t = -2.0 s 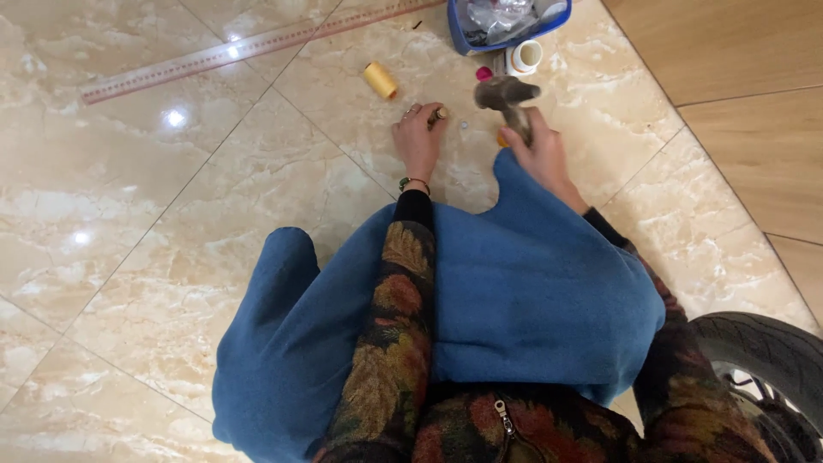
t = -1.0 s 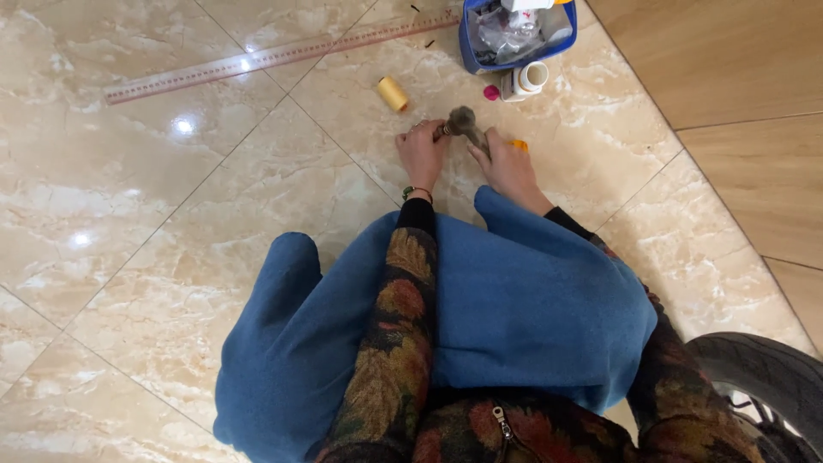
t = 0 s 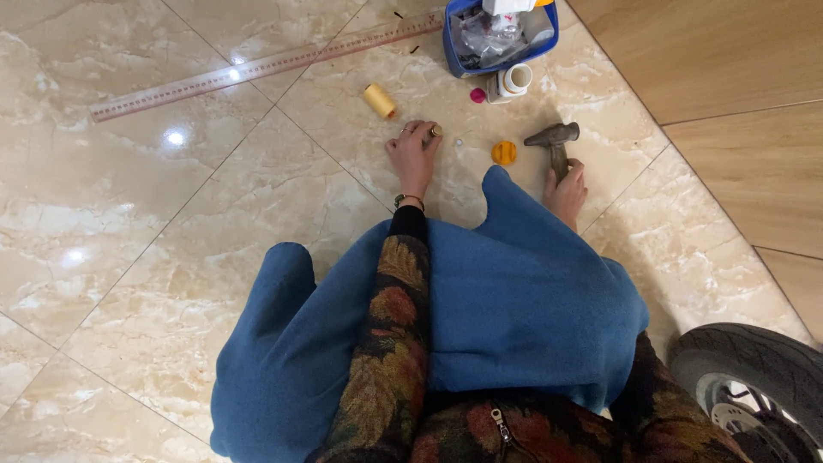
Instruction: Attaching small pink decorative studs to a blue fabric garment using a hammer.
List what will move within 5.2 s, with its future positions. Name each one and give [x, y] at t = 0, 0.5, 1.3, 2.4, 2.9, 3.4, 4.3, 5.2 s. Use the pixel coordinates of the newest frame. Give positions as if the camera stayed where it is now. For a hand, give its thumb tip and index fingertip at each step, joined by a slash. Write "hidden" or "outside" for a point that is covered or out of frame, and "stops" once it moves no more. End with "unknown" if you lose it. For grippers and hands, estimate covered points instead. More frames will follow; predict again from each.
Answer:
brass die base: [428, 139] [438, 136] [430, 160] [440, 133] [443, 133] [441, 132] hidden hidden
brass die sleeve: [432, 134] [444, 129] [443, 134] [474, 119] stops
pink fabric stud cover: [477, 95] [477, 95] [477, 95] [477, 95] [477, 95] [479, 87] [443, 130] [444, 128]
right hand: [549, 169]/[568, 160] [445, 135]/[446, 121] [444, 144]/[438, 121] [481, 127]/[474, 120] [487, 130]/[487, 128] [483, 119]/[483, 92] [449, 137]/[445, 131] [461, 138]/[463, 130]

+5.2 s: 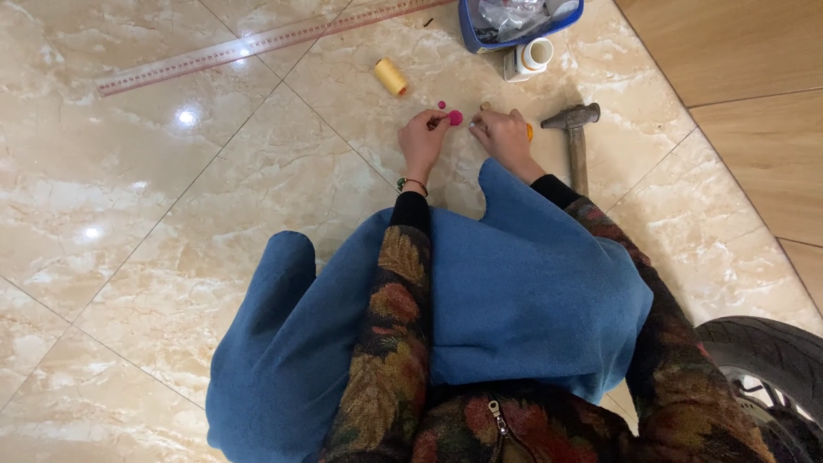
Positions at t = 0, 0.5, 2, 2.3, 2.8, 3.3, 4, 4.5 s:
brass die sleeve: [485, 105] [485, 105] [485, 106] [486, 109] [465, 109] [461, 111] [458, 116] [457, 117]
silver stud shell: [472, 123] [477, 120] [454, 118] [454, 118] [454, 118] [454, 118] hidden hidden
right hand: [473, 128]/[475, 119] [478, 125]/[481, 117] [487, 109]/[488, 99] [488, 111]/[489, 103] [462, 113]/[464, 106] [459, 113]/[461, 106] [457, 119]/[457, 113] [457, 120]/[458, 114]

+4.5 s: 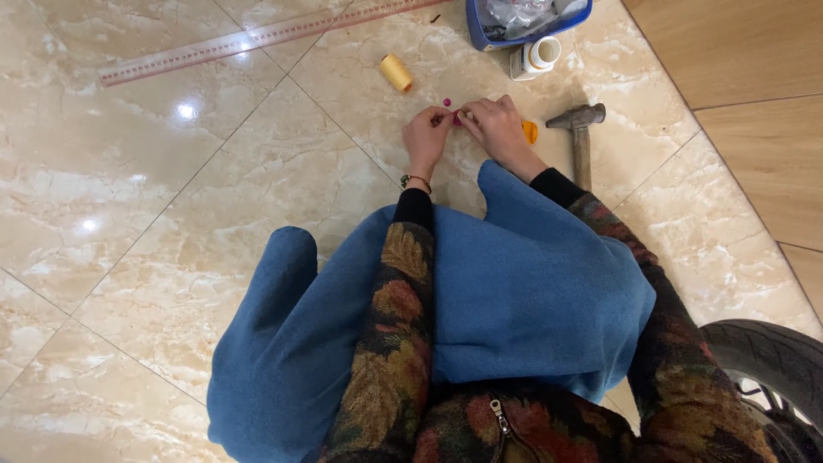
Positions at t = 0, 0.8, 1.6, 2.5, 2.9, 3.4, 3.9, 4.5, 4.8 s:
right hand: [462, 117]/[463, 111] [460, 118]/[462, 112] [475, 109]/[479, 105] [464, 127]/[459, 117] [496, 121]/[496, 115] [475, 141]/[479, 136] [477, 122]/[477, 122] [461, 111]/[463, 110] [460, 111]/[461, 111]

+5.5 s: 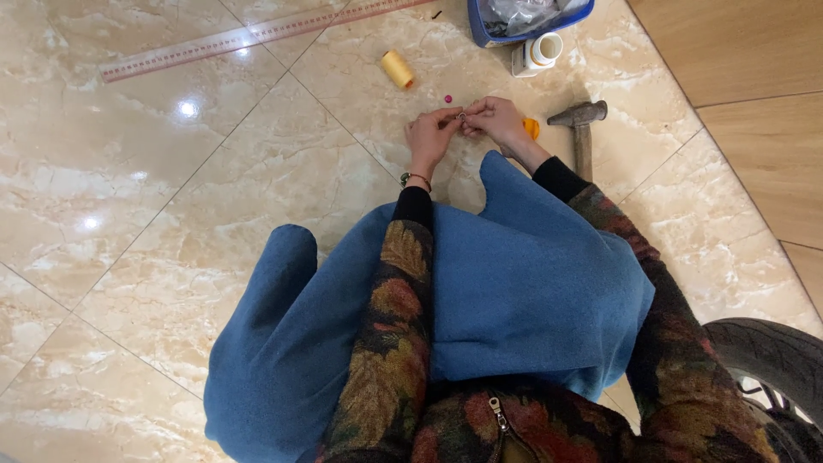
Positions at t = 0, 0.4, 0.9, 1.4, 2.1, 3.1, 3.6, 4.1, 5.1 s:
hammer: [583, 136] [583, 136] [583, 136] [583, 136] [583, 136] [583, 136] [585, 145] [501, 129] [572, 150]
brass punch: hidden hidden hidden [480, 108] [474, 114] [465, 116] [457, 117] stops
right hand: [467, 117]/[467, 110] [479, 101]/[473, 95] [473, 115]/[462, 99] [485, 113]/[485, 100] [474, 117]/[472, 112] [501, 103]/[508, 99] [574, 152]/[592, 139] [485, 132]/[496, 125] [558, 150]/[577, 149]

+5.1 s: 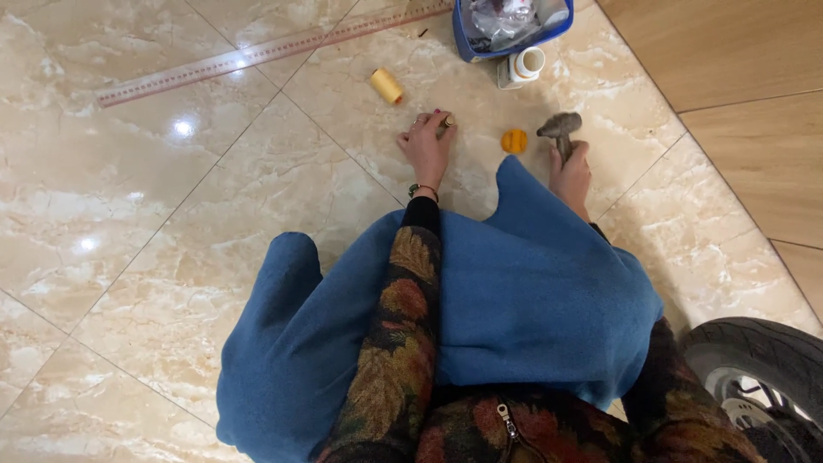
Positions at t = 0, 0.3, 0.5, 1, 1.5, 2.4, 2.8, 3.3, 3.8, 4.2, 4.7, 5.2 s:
brass die base: [442, 130] [450, 121] [459, 120] [449, 126] [445, 148] hidden hidden hidden hidden hidden hidden hidden
brass die sleeve: [446, 123] [452, 117] [462, 116] [452, 122] [457, 123] [465, 117] [465, 117] [470, 119] [475, 117] [479, 115] [473, 112] [472, 115]
brass punch: [450, 120] [456, 113] [466, 114] hidden hidden hidden hidden hidden hidden hidden hidden hidden
left hand: [457, 127]/[451, 117] [462, 121]/[454, 108] [467, 124]/[466, 109] [458, 131]/[456, 117] [452, 113]/[459, 120] [450, 115]/[453, 110] [448, 104]/[453, 105] [468, 96]/[471, 98] [468, 101]/[475, 100] [472, 99]/[477, 98] [464, 95]/[473, 103] [466, 96]/[471, 105]
right hand: [550, 147]/[569, 146] [558, 138]/[584, 124] [481, 122]/[487, 99] [470, 107]/[475, 104] [457, 134]/[455, 114] [466, 121]/[467, 109] [461, 124]/[470, 112] [460, 126]/[471, 105] [463, 122]/[470, 103] stops

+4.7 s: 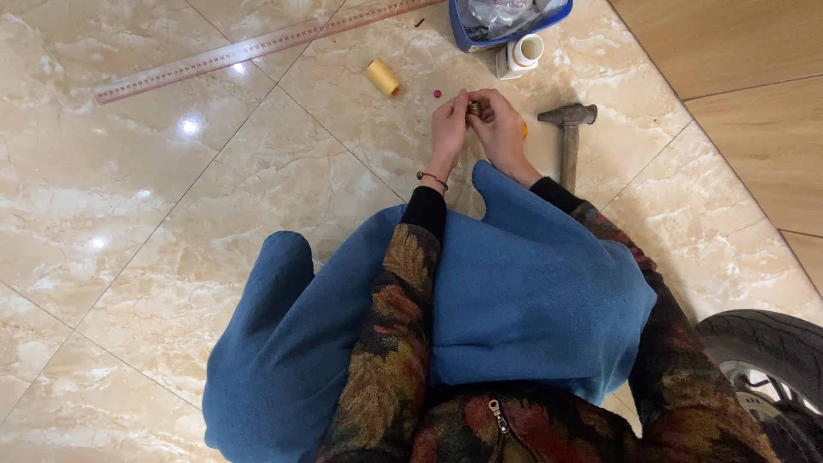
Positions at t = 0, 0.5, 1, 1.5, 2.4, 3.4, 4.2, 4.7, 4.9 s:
brass die sleeve: [473, 108] [472, 111] [473, 113] [474, 118] [450, 105] [448, 112] [454, 114] [455, 110] [460, 110]
pink fabric stud cover: hidden hidden [472, 97] [492, 74] stops
left hand: [464, 90]/[473, 98] [466, 91]/[472, 99] [469, 94]/[473, 97] [472, 105]/[474, 104] [444, 97]/[450, 96] [441, 107]/[447, 102] [455, 106]/[454, 99] [440, 91]/[455, 101] [457, 92]/[464, 94]
right hand: [465, 114]/[468, 95] [464, 117]/[468, 95] [465, 118]/[470, 103] [463, 124]/[474, 104] [475, 131]/[473, 119] [485, 110]/[490, 114] [471, 112]/[472, 105] [464, 111]/[465, 96] [463, 113]/[461, 102]

